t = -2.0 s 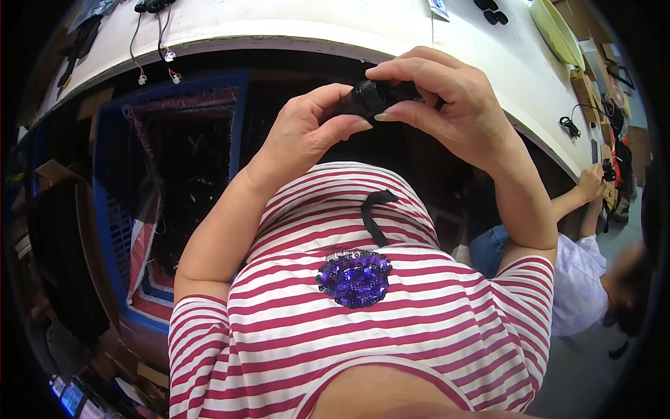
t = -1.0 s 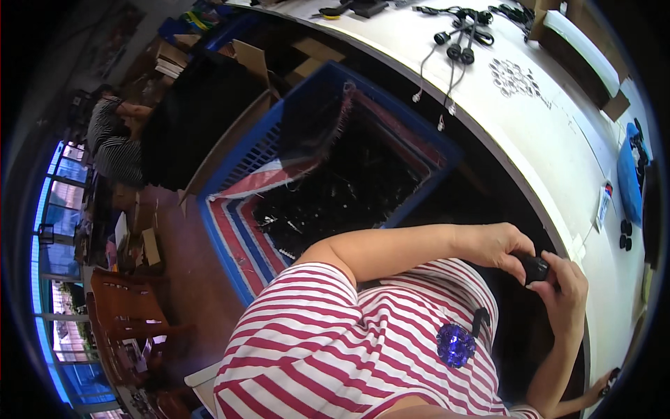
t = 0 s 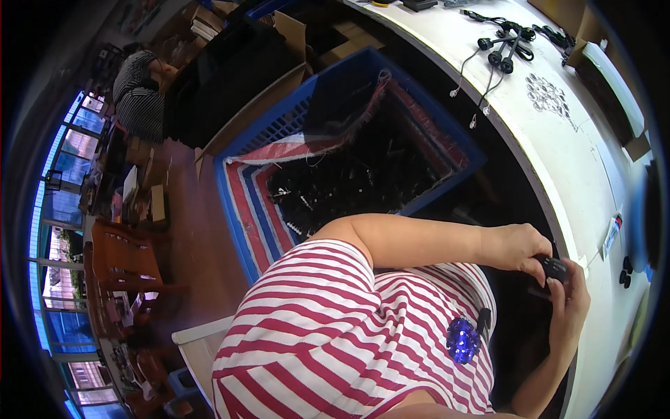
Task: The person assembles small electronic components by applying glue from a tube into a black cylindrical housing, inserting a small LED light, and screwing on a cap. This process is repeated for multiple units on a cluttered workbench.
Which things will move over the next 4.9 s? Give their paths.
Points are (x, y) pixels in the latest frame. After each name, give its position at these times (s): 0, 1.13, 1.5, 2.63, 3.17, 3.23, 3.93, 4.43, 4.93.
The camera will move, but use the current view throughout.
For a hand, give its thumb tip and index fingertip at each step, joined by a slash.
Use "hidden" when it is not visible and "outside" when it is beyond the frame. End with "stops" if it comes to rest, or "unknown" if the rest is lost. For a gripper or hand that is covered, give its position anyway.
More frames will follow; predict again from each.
black gooseneck LED lamp: (551, 268) (623, 310) hidden (627, 325) stops
black gooseneck LED lamp: (485, 44) (485, 44) (485, 44) (500, 35) outside (499, 8) (518, 182) (502, 166) (532, 142)
black ring cap: (560, 271) (631, 291) hidden hidden hidden hidden hidden hidden hidden
left hand: (541, 288)/(542, 267) (549, 196)/(558, 205) (530, 188)/(538, 187) (494, 42)/(488, 44) (471, 2)/(474, 9) (477, 13)/(478, 21) (510, 134)/(521, 146) (518, 123)/(531, 118) (537, 144)/(548, 138)

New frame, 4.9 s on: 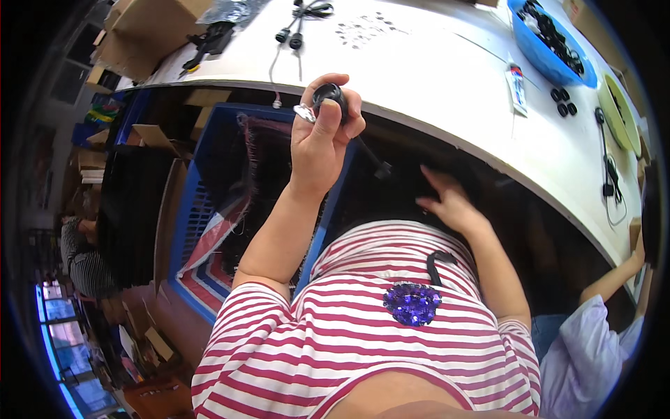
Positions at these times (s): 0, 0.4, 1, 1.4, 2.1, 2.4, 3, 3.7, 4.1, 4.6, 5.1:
black gooseneck LED lamp: (331, 104) (435, 178) (440, 151) (435, 164) (443, 171) (449, 159) (448, 160) (437, 163) (439, 165) (442, 149) (426, 151)
left hand: (327, 106)/(350, 81) (434, 181)/(442, 160) (418, 185)/(424, 151) (414, 158)/(414, 156) (423, 166)/(425, 166) (421, 147)/(425, 151) (429, 157)/(427, 160) (424, 150)/(425, 156) (421, 154)/(422, 156) (419, 160)/(418, 146) (426, 179)/(423, 163)
right hand: (424, 192)/(424, 169) (428, 176)/(428, 166) (436, 155)/(434, 161) (435, 165)/(433, 167) (443, 169)/(437, 172) (444, 164)/(442, 153) (447, 169)/(448, 158) (442, 173)/(439, 164) (440, 165)/(439, 153) (441, 185)/(436, 180) (510, 69)/(517, 74)

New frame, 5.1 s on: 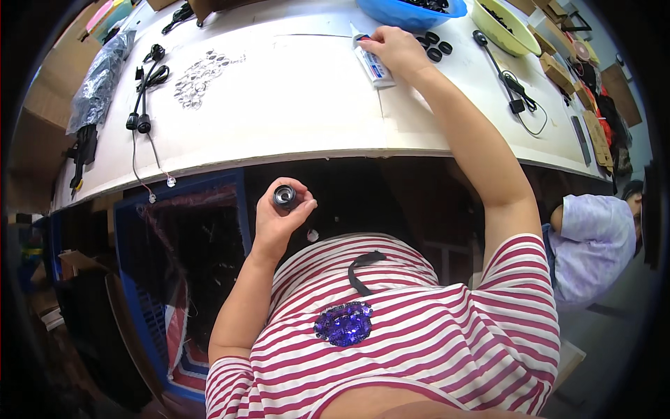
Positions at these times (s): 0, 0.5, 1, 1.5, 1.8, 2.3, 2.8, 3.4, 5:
black gooseneck LED lamp: (285, 196) (275, 204) (286, 221) (289, 222) (287, 221) (294, 217) (297, 217) (299, 220) (268, 178)
white glue tube: (372, 61) (321, 222) (328, 245) (330, 249) (328, 249) (339, 245) (369, 258) (372, 276) (367, 60)
left hand: (313, 205)/(303, 189) (313, 203)/(311, 186) (321, 224)/(317, 208) (324, 225)/(320, 214) (321, 226)/(317, 215) (328, 230)/(323, 213) (328, 235)/(324, 213) (320, 234)/(322, 218) (267, 201)/(271, 149)
right hand: (364, 43)/(374, 44) (323, 198)/(328, 193) (317, 218)/(333, 215) (316, 220)/(336, 221) (313, 219)/(335, 220) (325, 218)/(343, 215) (341, 221)/(348, 241) (321, 247)/(346, 254) (311, 253)/(291, 226)

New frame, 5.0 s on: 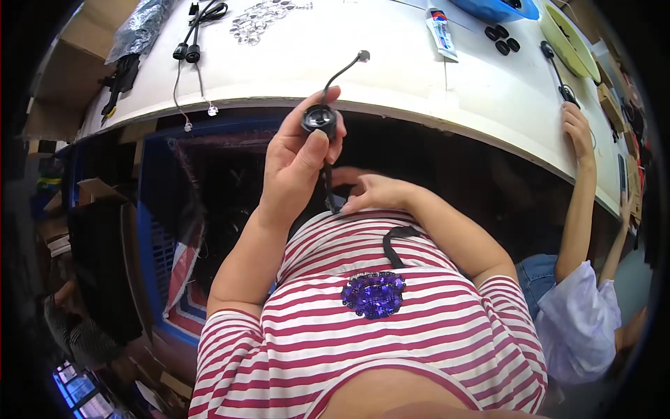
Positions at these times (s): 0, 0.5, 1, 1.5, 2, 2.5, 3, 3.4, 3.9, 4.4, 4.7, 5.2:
black gooseneck LED lamp: (319, 122) (322, 117) (337, 136) (271, 122) (200, 126) (323, 103) (361, 119) (353, 120) (369, 146) (335, 175) (267, 223) (294, 190)
black ring cap: (502, 48) (502, 48) (502, 48) (502, 48) (502, 48) (502, 48) (502, 48) (506, 48) (388, 134) (368, 153) (360, 170) (368, 157)
small clear lens: hidden hidden hidden hidden (310, 17) (348, 80) (354, 118) (343, 119) (385, 131) hidden hidden hidden
left hand: (322, 137)/(333, 90) (342, 146)/(331, 88) (353, 168)/(344, 104) (300, 141)/(297, 95) (257, 138)/(283, 92) (330, 117)/(352, 101) (355, 137)/(366, 119) (345, 139)/(358, 116) (374, 158)/(380, 135) (371, 168)/(376, 145) (379, 175)/(384, 151) (384, 175)/(384, 148)
right hand: (344, 211)/(328, 180) (343, 190)/(345, 188) (348, 193)/(353, 191) (308, 53)/(307, 39) (309, 18)/(316, 13) (357, 85)/(352, 71) (403, 101)/(390, 76) (496, 49)/(508, 45) (401, 147)/(393, 112) (385, 162)/(386, 132) (397, 175)/(377, 133) (399, 161)/(403, 139)

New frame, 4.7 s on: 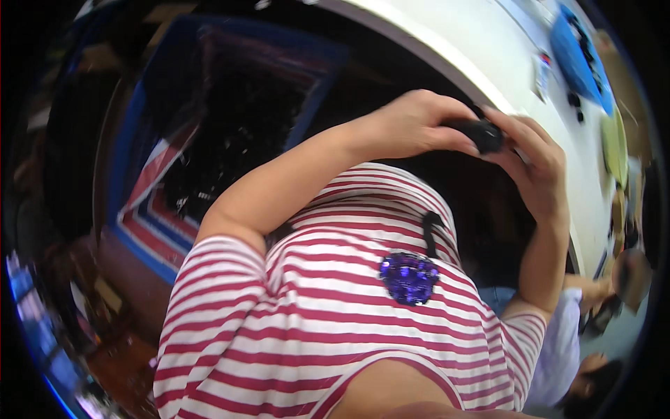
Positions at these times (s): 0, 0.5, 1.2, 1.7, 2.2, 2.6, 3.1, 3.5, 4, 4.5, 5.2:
black gooseneck LED lamp: (478, 134) (473, 133) (492, 132) (603, 227) (597, 179) (594, 166) (604, 184) stops
black gooseneck LED lamp: outside outside outside outside outside outside outside outside (485, 58) (424, 73) (427, 43)
black ring cap: (493, 137) (486, 133) (507, 136) (565, 139) (589, 141) (599, 143) (607, 155) stops
left hand: (468, 149)/(475, 132) (468, 152)/(473, 128) (481, 154)/(483, 131) (487, 39)/(484, 28) outside outside outside outside outside/(410, 8) outside/(452, 4) (462, 72)/(462, 40)
right hand: (485, 158)/(492, 115) (485, 147)/(495, 131) (501, 146)/(507, 142) (632, 193)/(615, 166) unknown

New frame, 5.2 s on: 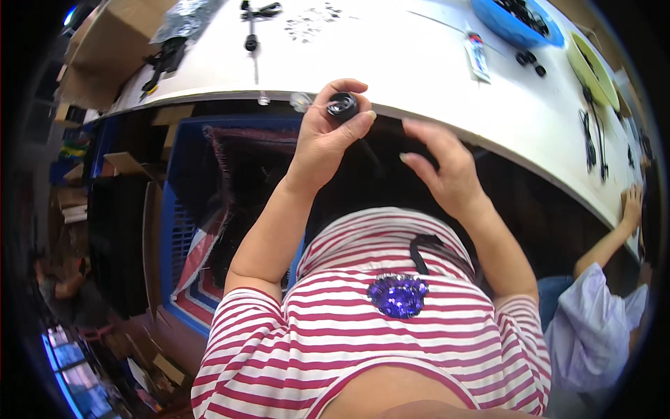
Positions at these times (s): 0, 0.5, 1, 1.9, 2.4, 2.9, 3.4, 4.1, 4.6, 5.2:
black gooseneck LED lamp: (341, 106) (386, 146) (397, 155) (408, 164) (406, 154) (401, 141) (387, 139) (399, 155) (371, 139) (368, 128)
white glue tube: (477, 56) (477, 56) (477, 56) (477, 56) (477, 56) (477, 56) (477, 56) (477, 56) (477, 56) (455, 75)
left hand: (371, 116)/(365, 87) (373, 151)/(374, 127) (382, 150)/(385, 152) (399, 158)/(399, 159) (397, 157)/(395, 156) (388, 141)/(388, 145) (379, 135)/(379, 141) (388, 168)/(381, 130) (384, 150)/(380, 145) (395, 138)/(389, 129)
right hand: (407, 162)/(409, 127) (395, 153)/(395, 145) (408, 156)/(406, 159) (414, 163)/(412, 169) (412, 158)/(408, 157) (409, 151)/(410, 140) (397, 149)/(396, 142) (400, 127)/(397, 123) (405, 166)/(397, 163) (455, 53)/(461, 59)

